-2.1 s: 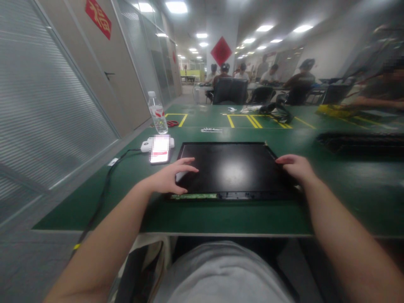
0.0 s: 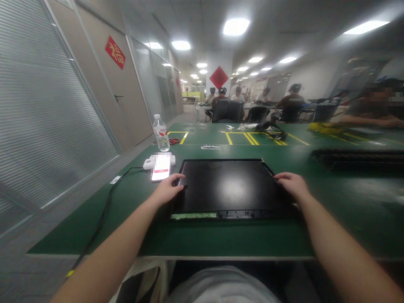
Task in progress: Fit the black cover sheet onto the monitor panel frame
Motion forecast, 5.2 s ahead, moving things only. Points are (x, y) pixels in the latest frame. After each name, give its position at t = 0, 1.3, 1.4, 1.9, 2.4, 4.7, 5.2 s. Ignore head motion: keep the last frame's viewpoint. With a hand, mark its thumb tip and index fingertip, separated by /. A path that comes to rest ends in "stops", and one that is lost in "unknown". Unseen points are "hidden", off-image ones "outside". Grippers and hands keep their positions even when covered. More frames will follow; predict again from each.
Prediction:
left hand: (183, 187)/(184, 178) (187, 181)/(185, 169) (187, 180)/(185, 168) (187, 181)/(186, 168) (188, 179)/(186, 164) (188, 187)/(190, 184) (190, 189)/(191, 185)

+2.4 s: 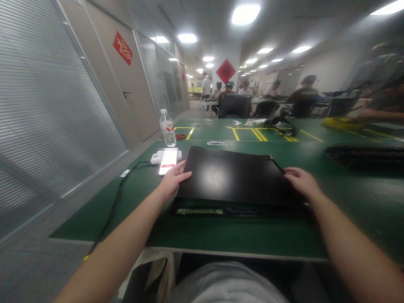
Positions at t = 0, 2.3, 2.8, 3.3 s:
black cover sheet: (234, 175) hidden hidden (303, 160)
left hand: (194, 173)/(193, 159) (195, 182)/(197, 178) (196, 183)/(197, 180) (197, 185)/(198, 181)

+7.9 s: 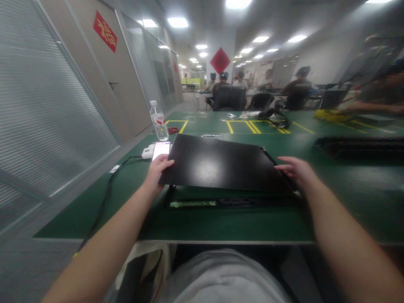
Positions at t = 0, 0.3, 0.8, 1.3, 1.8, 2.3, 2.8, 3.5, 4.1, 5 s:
left hand: (175, 162)/(170, 159) (177, 163)/(172, 160) (181, 165)/(176, 162) (183, 166)/(179, 164) (184, 168)/(179, 165) (185, 163)/(180, 166) (181, 162)/(180, 165) (182, 162)/(181, 164) (182, 162)/(181, 163) (184, 168)/(180, 165)

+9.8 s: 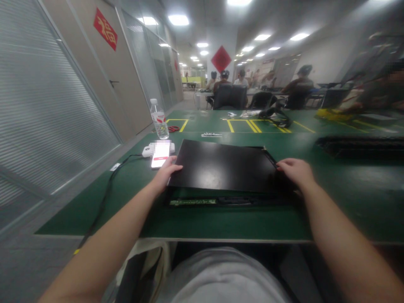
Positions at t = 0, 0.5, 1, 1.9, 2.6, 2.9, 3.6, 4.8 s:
left hand: (182, 167)/(180, 160) (183, 167)/(181, 160) (183, 166)/(181, 160) (183, 165)/(181, 161) (182, 164)/(181, 161) (182, 162)/(182, 159) (185, 169)/(180, 165) (185, 171)/(181, 170)

